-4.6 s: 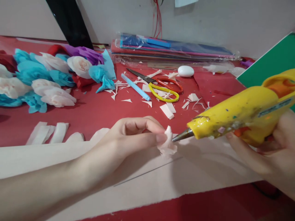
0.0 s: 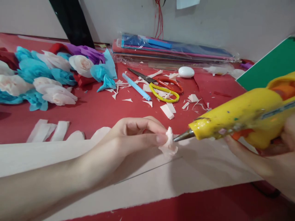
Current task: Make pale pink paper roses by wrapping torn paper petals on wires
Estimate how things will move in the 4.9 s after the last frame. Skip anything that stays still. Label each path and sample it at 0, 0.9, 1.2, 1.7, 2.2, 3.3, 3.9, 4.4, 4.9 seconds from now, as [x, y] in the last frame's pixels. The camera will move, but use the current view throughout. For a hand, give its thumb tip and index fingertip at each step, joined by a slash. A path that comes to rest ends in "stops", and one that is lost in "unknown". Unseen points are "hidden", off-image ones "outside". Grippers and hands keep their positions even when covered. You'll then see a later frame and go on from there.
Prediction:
yellow hot glue gun: [253, 112] [287, 84] [253, 97] [270, 106] stops
small pale pink paper rose: [169, 143] [154, 113] [153, 113] [161, 123] [167, 124] hidden [168, 123] stops
left hand: [168, 139]/[170, 142] [156, 111]/[151, 122] [157, 108]/[149, 122] [164, 118]/[159, 128] [168, 114]/[162, 134] unknown
right hand: [223, 130]/[263, 141] [259, 98]/[258, 106] [237, 105]/[252, 112] [189, 120]/[164, 107] [274, 36]/[265, 57] unknown

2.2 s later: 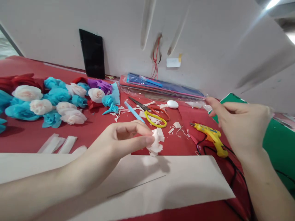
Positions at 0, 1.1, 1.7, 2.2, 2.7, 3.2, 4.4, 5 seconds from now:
right hand: [207, 102]/[207, 109] [210, 117]/[219, 125] [226, 85]/[237, 93] [186, 119]/[196, 121] [189, 110]/[181, 115] [183, 116]/[190, 115] [178, 123]/[170, 111] [180, 126]/[176, 116]

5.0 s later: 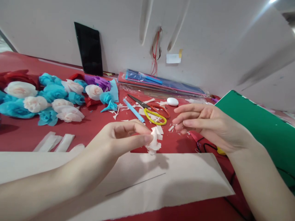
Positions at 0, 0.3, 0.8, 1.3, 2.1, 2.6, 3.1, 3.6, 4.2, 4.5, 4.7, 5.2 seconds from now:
small pale pink paper rose: [153, 142] [153, 142] [154, 142] [154, 140] [155, 142] [157, 144] [156, 144] [156, 142] [159, 140] [159, 141] [159, 140] [156, 141]
left hand: [155, 137]/[153, 145] [155, 138]/[151, 147] [154, 136]/[152, 145] [153, 136]/[151, 147] [155, 137]/[152, 148] [156, 139]/[153, 150] [156, 138]/[153, 151] [156, 140]/[154, 147] [157, 139]/[162, 148] [152, 143]/[175, 146] [152, 140]/[170, 144] [156, 136]/[155, 149]
right hand: [180, 124]/[176, 113] [181, 131]/[178, 111] [178, 116]/[179, 123] [165, 140]/[164, 144] [164, 141]/[164, 145] [164, 145]/[168, 155] [161, 145]/[164, 156] [164, 143]/[164, 154] [157, 143]/[164, 148] [157, 143]/[160, 147] [155, 140]/[159, 146] [164, 129]/[167, 140]

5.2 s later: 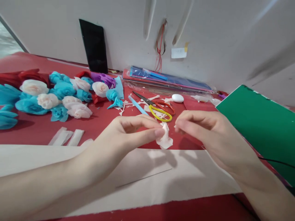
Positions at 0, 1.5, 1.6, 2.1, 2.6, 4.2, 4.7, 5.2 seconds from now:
small pale pink paper rose: [165, 137] [173, 129] [176, 129] [174, 121] [155, 133] hidden [140, 139] [140, 139]
left hand: [164, 132]/[165, 144] [163, 131]/[161, 127] [164, 132]/[162, 128] [165, 123]/[163, 122] [148, 128]/[148, 132] [149, 132]/[141, 148] unknown
right hand: [172, 125]/[175, 136] [176, 136]/[185, 120] [180, 136]/[190, 131] [192, 122]/[192, 128] [198, 104]/[189, 115] [181, 110]/[167, 116] [178, 115]/[179, 119] [183, 113]/[182, 114]

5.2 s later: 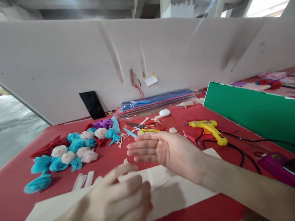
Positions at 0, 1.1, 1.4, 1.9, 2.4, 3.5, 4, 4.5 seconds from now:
right hand: [149, 133]/[137, 139] [149, 128]/[143, 136] [151, 121]/[136, 136] [149, 122]/[110, 161] [149, 178]/[128, 181] [152, 154]/[169, 160] [152, 150]/[168, 154] [148, 150]/[147, 157]

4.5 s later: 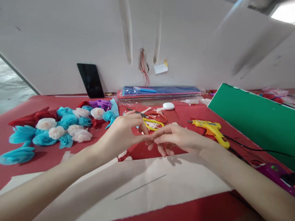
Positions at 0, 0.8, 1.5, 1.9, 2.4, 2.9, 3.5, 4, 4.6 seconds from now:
small pale pink paper rose: [123, 154] [123, 154] [130, 142] [144, 130] [146, 129] [149, 129] [145, 135] [146, 138] [147, 140]
left hand: [153, 135]/[144, 140] [116, 139]/[113, 150] [127, 143]/[129, 152] [148, 135]/[150, 149] [149, 136]/[153, 152] [153, 137]/[152, 148] [136, 138]/[136, 134] [134, 141]/[137, 149] [134, 147]/[139, 156]
right hand: [152, 141]/[149, 148] [159, 134]/[162, 139] [159, 127]/[157, 129] [150, 142]/[150, 137] [148, 136]/[149, 135] [150, 134]/[153, 140] [146, 138]/[149, 149] [144, 142]/[147, 157] [144, 142]/[152, 159]

